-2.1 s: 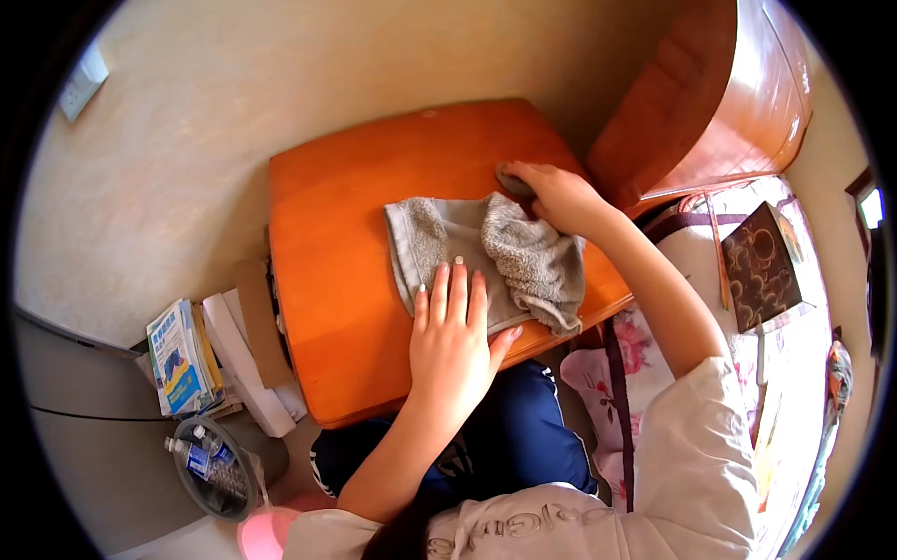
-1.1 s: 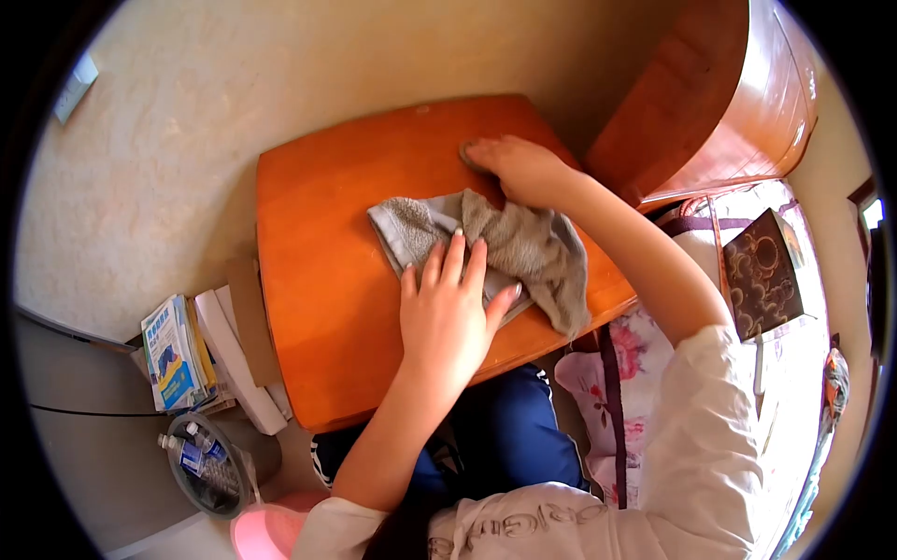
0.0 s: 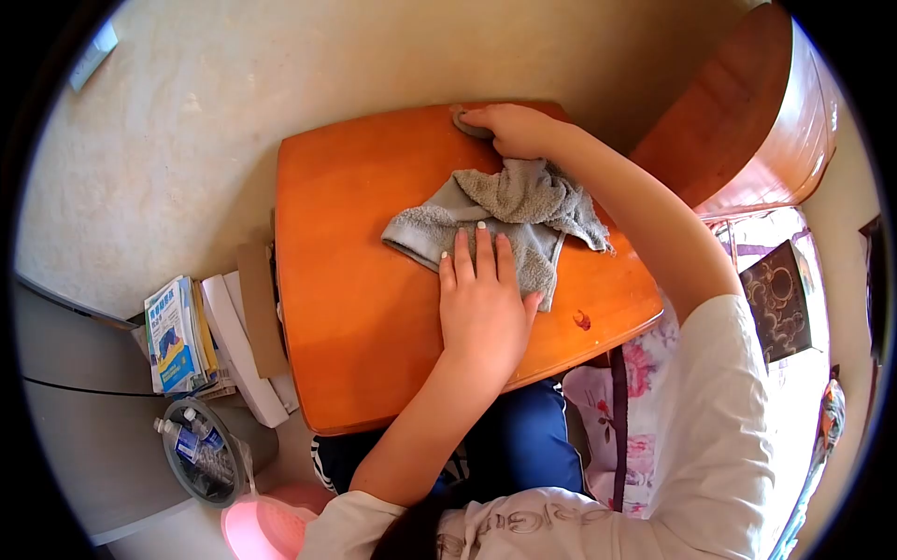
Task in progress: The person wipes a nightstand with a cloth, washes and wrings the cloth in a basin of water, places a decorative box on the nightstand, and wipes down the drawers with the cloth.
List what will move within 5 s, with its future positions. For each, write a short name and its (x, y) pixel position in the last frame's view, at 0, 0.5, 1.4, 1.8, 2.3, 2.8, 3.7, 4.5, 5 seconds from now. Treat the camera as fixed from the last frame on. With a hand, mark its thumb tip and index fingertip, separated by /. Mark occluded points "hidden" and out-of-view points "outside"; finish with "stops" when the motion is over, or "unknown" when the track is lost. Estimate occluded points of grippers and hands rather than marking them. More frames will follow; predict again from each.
gray cleaning cloth: (502, 217) (498, 229) (532, 238) (535, 227) (536, 211) (529, 211) (521, 222) (514, 222) (488, 214)
left hand: (531, 293)/(499, 240) (530, 304)/(500, 250) (547, 331)/(522, 276) (545, 329)/(522, 279) (563, 311)/(530, 258) (558, 313)/(528, 261) (554, 321)/(528, 267) (560, 324)/(527, 269) (545, 334)/(519, 280)
right hand: (499, 138)/(460, 118) (521, 180)/(479, 159) (593, 198)/(588, 185) (563, 135)/(555, 122) (542, 129)/(516, 108) (547, 126)/(526, 102) (512, 138)/(478, 114) (453, 147)/(421, 125) (430, 134)/(415, 114)

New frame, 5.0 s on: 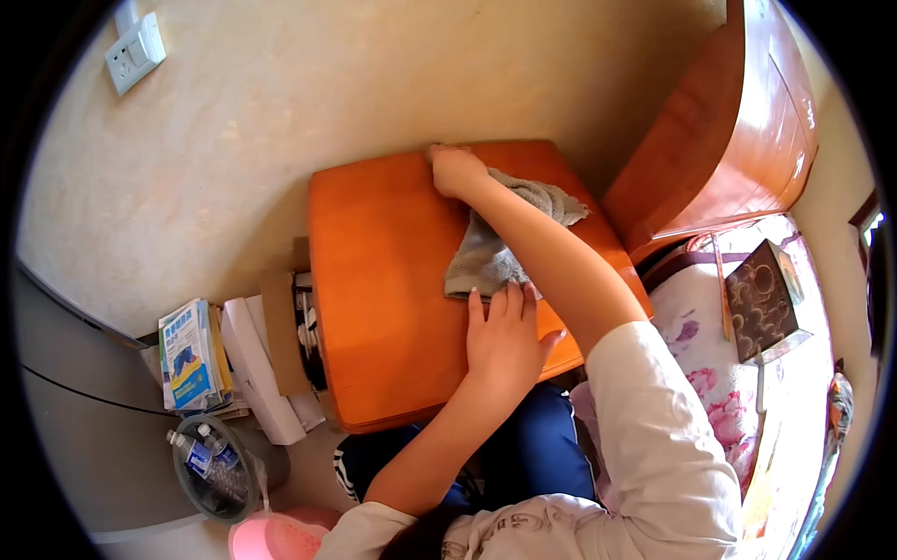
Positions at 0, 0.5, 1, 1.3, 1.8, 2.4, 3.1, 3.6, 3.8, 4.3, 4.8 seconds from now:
gray cleaning cloth: (498, 238) (482, 241) (445, 242) (427, 247) (476, 296) (527, 345) (493, 212) (365, 255) (398, 329) (566, 281) (442, 199)
left hand: (550, 334)/(527, 288) (540, 345)/(508, 296) (512, 341)/(476, 298) (501, 351)/(459, 304) (504, 392)/(465, 346) (522, 375)/(491, 332) (480, 216)/(465, 184) (342, 283)/(314, 248) (388, 357)/(347, 312) (564, 298)/(536, 247) unknown
right hand: (445, 172)/(430, 154) (422, 169)/(407, 158) (372, 187)/(356, 177) (348, 186)/(328, 173) (444, 249)/(413, 238) (562, 362)/(600, 289) (500, 214)/(515, 167) (367, 274)/(357, 223) (412, 346)/(386, 303) (577, 289)/(581, 247) (447, 202)/(453, 161)

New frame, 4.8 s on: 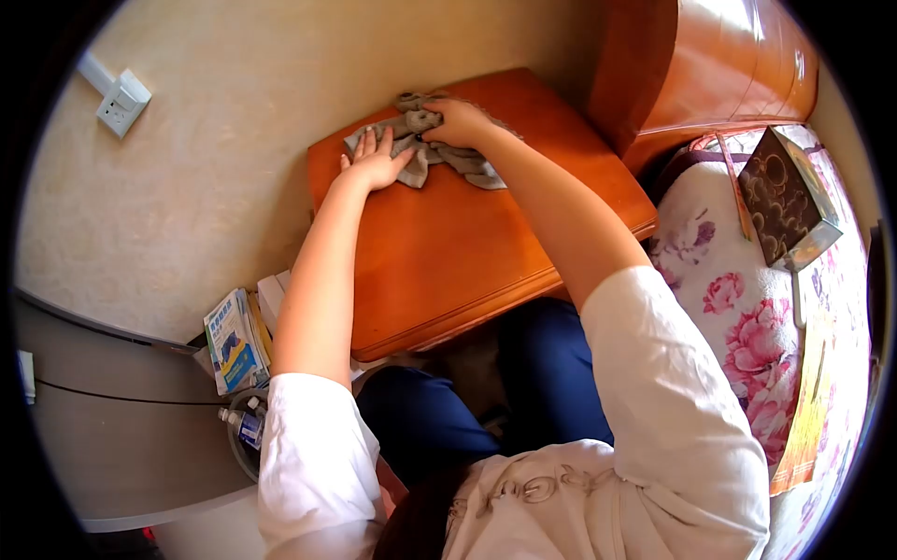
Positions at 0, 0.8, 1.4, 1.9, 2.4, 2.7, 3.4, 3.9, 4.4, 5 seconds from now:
gray cleaning cloth: (421, 140) (405, 261) (357, 151) (348, 196) (352, 277) (344, 195) (338, 207) (366, 307) (528, 231) (471, 218)
right hand: (424, 141)/(424, 105) (420, 275)/(407, 219) (353, 148)/(356, 120) (352, 201)/(344, 164) (386, 282)/(350, 244) (353, 196)/(344, 167) (339, 211)/(333, 174) (392, 323)/(367, 277) (564, 255)/(555, 210) (484, 226)/(471, 181)

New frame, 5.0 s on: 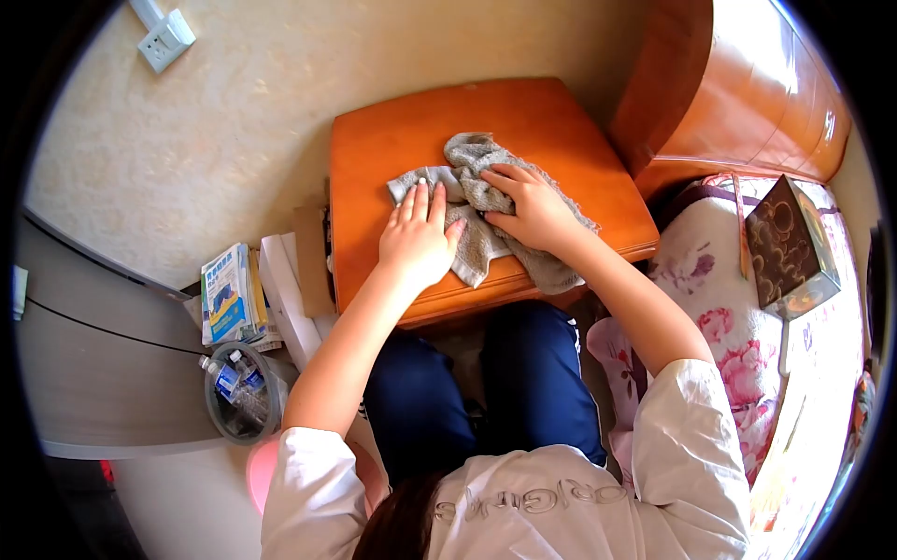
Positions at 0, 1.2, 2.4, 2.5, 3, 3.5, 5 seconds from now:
gray cleaning cloth: (479, 207) (534, 174) (278, 508) (297, 502) (331, 467) (338, 466) (295, 496)
left hand: (459, 223)/(435, 186) (525, 192)/(503, 156) (282, 518)/(264, 512) (300, 512)/(283, 506) (350, 473)/(340, 462) (343, 477)/(328, 470) (283, 515)/(281, 491)
right hand: (490, 217)/(486, 172) (546, 185)/(552, 153) (273, 507)/(266, 497) (297, 500)/(289, 491) (347, 474)/(334, 463) (348, 476)/(337, 463) (276, 472)/(283, 473)

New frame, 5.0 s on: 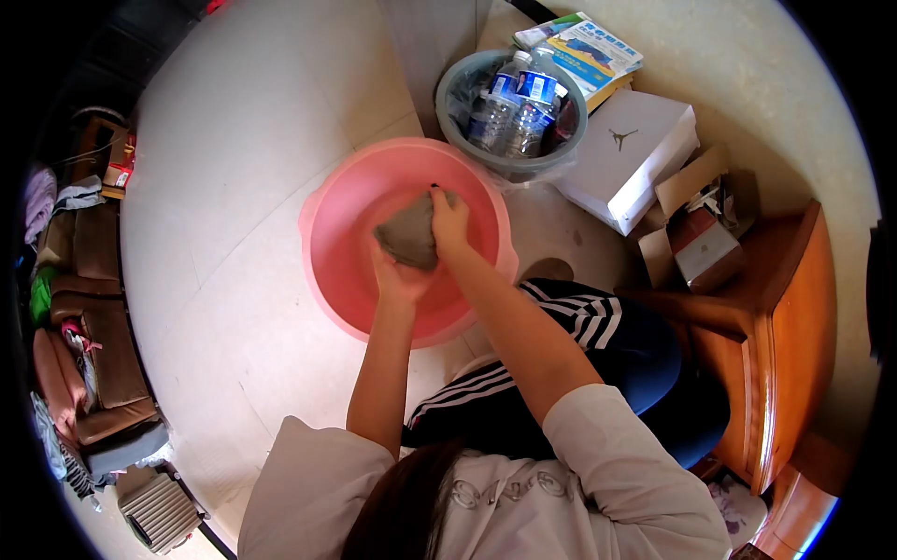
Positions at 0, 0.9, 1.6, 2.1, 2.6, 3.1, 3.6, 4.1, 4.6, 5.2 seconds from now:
gray cleaning cloth: (412, 232) (399, 233) (414, 239) (416, 251) (429, 236) (422, 242) (405, 223) (398, 209) (438, 205) (393, 156)
left hand: (377, 229)/(413, 211) (390, 222)/(392, 207) (416, 243)/(430, 225) (420, 252)/(431, 243) (450, 238)/(444, 225) (419, 212)/(420, 219) (378, 202)/(394, 202) (359, 191)/(368, 191) (378, 200)/(388, 195) (375, 158)/(383, 146)
right hand: (433, 190)/(429, 198) (411, 206)/(392, 212) (405, 212)/(388, 224) (394, 227)/(385, 236) (418, 208)/(408, 218) (410, 215)/(402, 222) (419, 203)/(421, 206) (431, 210)/(438, 207) (466, 178)/(468, 164) (452, 107)/(426, 98)

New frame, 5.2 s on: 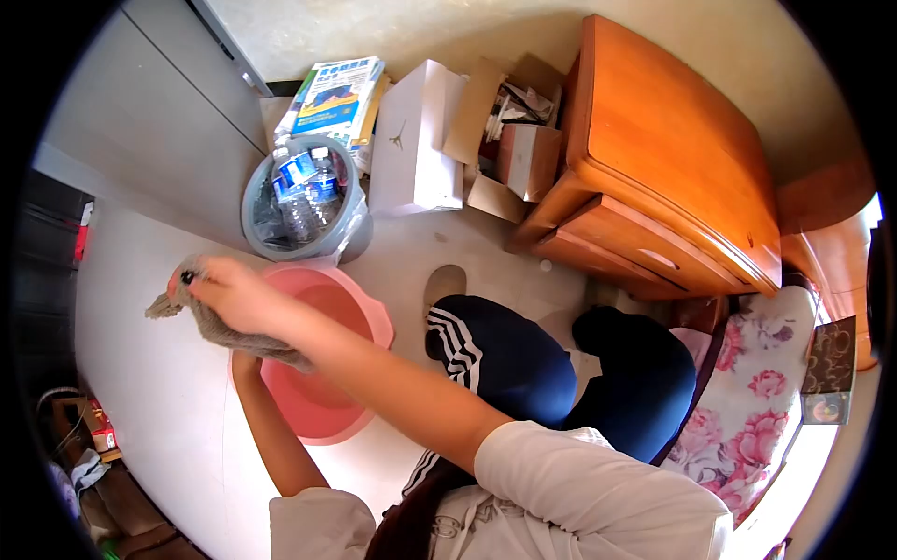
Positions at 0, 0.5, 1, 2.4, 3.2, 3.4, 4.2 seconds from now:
gray cleaning cloth: (224, 316) (303, 216) (716, 22) (749, 182) (755, 167) (721, 158) (756, 170)
left hand: (232, 317)/(235, 303) (261, 223)/(271, 197) unknown
right hand: (193, 287)/(181, 293) (330, 71)/(330, 63) unknown

